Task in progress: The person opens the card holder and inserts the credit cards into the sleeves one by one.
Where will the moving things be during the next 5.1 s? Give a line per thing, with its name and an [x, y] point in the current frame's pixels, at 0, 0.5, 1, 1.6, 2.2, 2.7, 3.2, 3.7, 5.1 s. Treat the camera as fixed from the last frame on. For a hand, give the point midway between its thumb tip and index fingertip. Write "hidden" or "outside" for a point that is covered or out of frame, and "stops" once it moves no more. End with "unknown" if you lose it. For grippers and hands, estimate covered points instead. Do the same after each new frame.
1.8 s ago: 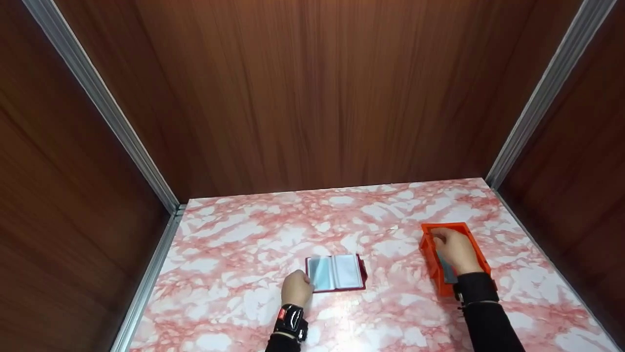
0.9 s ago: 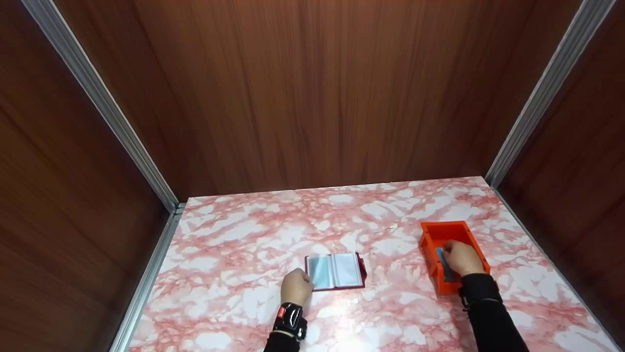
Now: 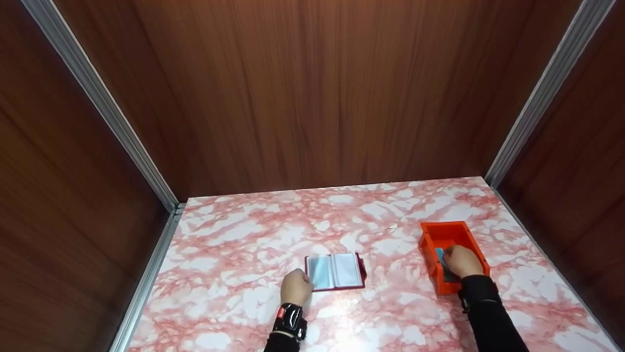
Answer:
teal credit card: [442, 261] [442, 262] [442, 262] [443, 262] [442, 263] [441, 262] [441, 261] [444, 253] [406, 234]
right hand: [451, 252] [451, 252] [450, 251] [450, 250] [449, 249] [449, 250] [449, 255] [456, 243] [417, 223]

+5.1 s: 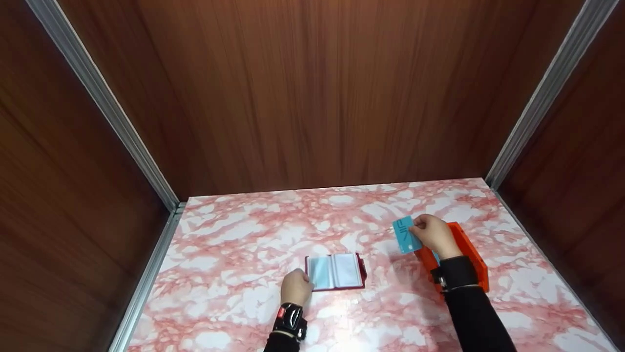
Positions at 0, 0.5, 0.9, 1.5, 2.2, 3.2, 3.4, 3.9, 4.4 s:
teal credit card: [406, 235] [380, 245] [364, 254] [343, 263] [337, 268] [330, 270] [327, 271] [321, 271] [319, 272]
right hand: [417, 224] [391, 234] [374, 243] [354, 253] [349, 258] [343, 261] [340, 262] [336, 261] [335, 262]

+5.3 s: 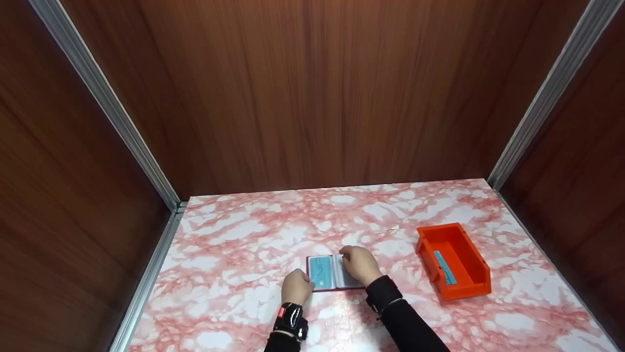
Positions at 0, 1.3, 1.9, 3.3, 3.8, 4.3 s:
right hand: [347, 253] [354, 255] [354, 260] [334, 265] [330, 265] [329, 266]

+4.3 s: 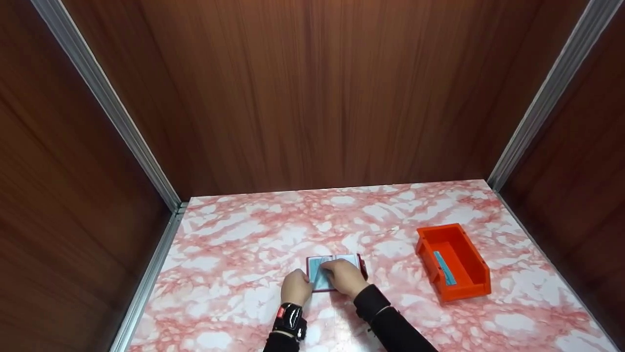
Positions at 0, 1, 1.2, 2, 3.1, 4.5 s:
right hand: [329, 266] [329, 266] [329, 266] [330, 268] [354, 253] [422, 232]

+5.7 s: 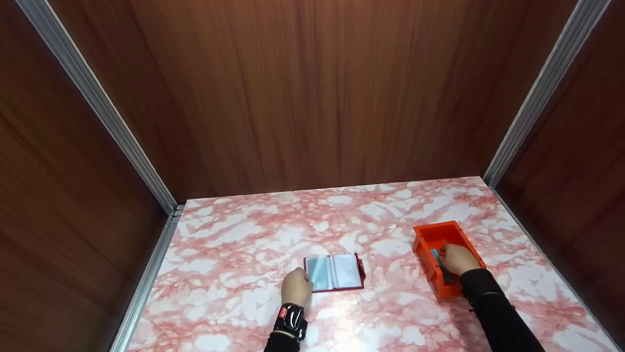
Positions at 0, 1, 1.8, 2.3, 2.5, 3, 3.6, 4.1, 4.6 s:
teal credit card: [439, 264] [438, 262] [438, 261] [439, 260] [438, 260] [438, 259] [439, 257] [440, 254] [444, 242]
right hand: [445, 252] [447, 256] [448, 259] [448, 258] [448, 258] [448, 257] [451, 254] [452, 250] [459, 237]

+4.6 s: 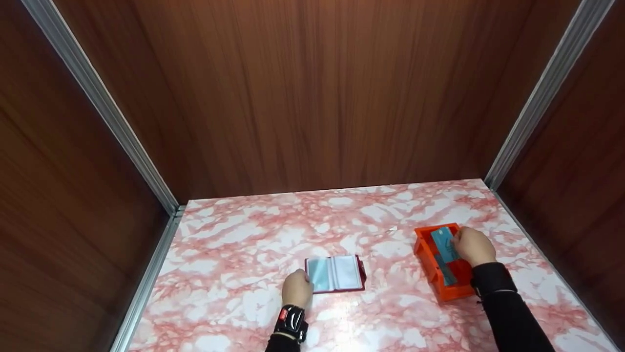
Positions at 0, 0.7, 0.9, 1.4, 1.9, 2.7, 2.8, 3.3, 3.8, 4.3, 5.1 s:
teal credit card: [445, 244] [438, 227] [429, 225] [403, 227] [380, 239] [357, 255] [353, 258] [341, 265] [338, 269] stops
right hand: [460, 240] [452, 222] [444, 218] [418, 221] [393, 233] [370, 250] [366, 252] [355, 259] [351, 262] stops

